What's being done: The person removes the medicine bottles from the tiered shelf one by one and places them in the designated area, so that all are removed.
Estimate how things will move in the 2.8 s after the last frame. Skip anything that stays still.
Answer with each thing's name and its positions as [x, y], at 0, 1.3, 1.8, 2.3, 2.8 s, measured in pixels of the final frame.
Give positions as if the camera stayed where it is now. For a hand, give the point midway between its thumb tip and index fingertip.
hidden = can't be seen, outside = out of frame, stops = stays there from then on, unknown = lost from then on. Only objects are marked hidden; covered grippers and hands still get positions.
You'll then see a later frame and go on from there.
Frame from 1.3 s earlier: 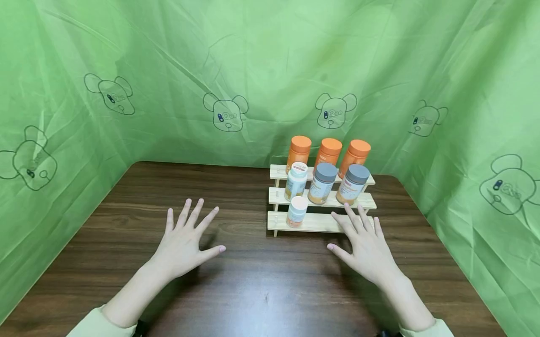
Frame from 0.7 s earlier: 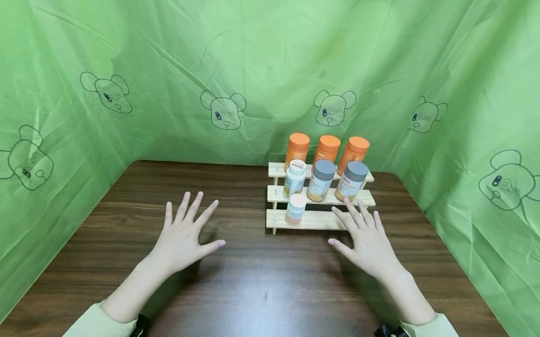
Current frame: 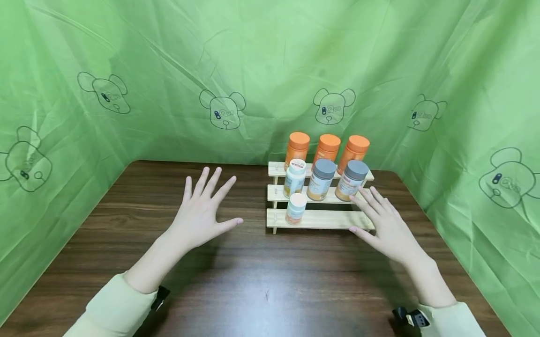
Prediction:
right hand: [351, 214] [369, 222] stops

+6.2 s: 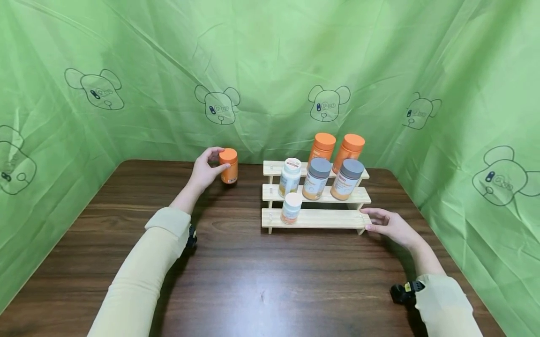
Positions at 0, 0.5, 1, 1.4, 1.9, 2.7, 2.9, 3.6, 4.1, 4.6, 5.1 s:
left hand: [224, 157] [227, 160] [226, 158] [227, 152] [239, 145] [272, 129] [283, 127] [313, 129] [322, 130] [327, 135] [326, 140]

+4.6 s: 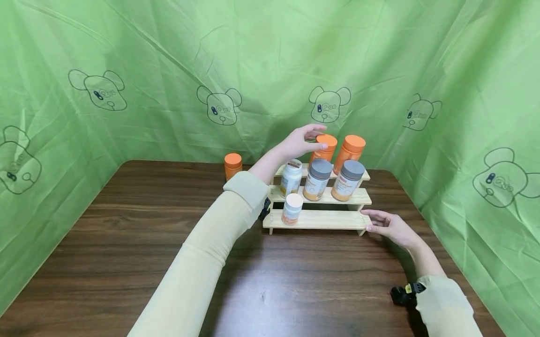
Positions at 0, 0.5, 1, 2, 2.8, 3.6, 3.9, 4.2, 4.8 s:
orange medicine bottle: [324, 152] [324, 151] [319, 147] [301, 139] [282, 137] [254, 145] [242, 148] [233, 152] [219, 161]
left hand: [328, 136] [328, 140] [324, 131] [306, 124] [283, 123] [251, 130] [237, 135] [228, 139] [214, 149]

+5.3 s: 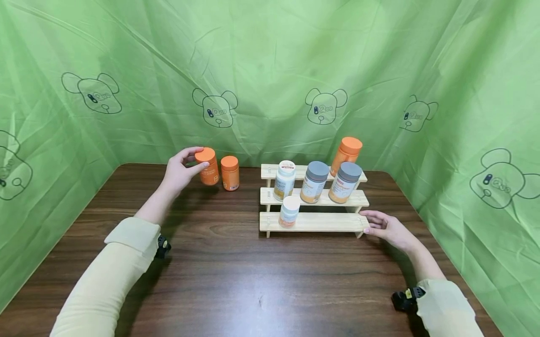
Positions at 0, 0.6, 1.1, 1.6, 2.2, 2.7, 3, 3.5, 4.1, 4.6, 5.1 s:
left hand: [202, 155] [201, 160] [201, 160] [200, 159] [202, 153] [214, 144] [225, 140] [245, 135] [278, 130] [308, 131] [331, 134]

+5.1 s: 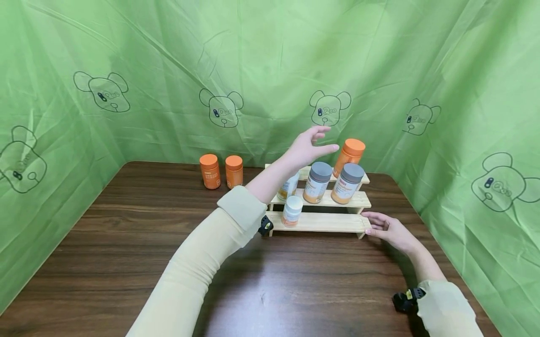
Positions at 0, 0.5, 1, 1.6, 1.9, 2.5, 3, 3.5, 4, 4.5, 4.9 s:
orange medicine bottle: [350, 156] [350, 156] [350, 156] [350, 158] [350, 157] [348, 157] [347, 154] [344, 146] [339, 137] [334, 131] [328, 128]
left hand: [335, 135] [347, 137] [354, 143] [357, 145] [358, 146] [355, 146] [354, 142] [352, 131] [346, 119] [340, 111] [333, 107]

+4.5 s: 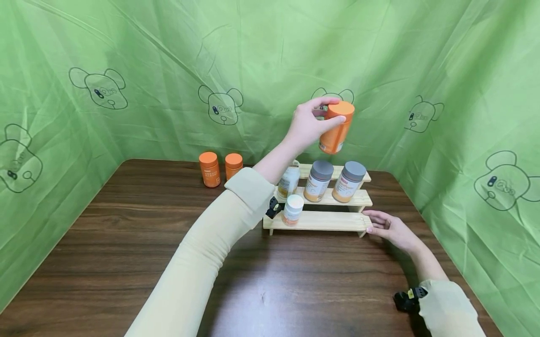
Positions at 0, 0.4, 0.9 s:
orange medicine bottle: [336, 128] [330, 125] [322, 130]
left hand: [343, 107] [336, 104] [329, 108]

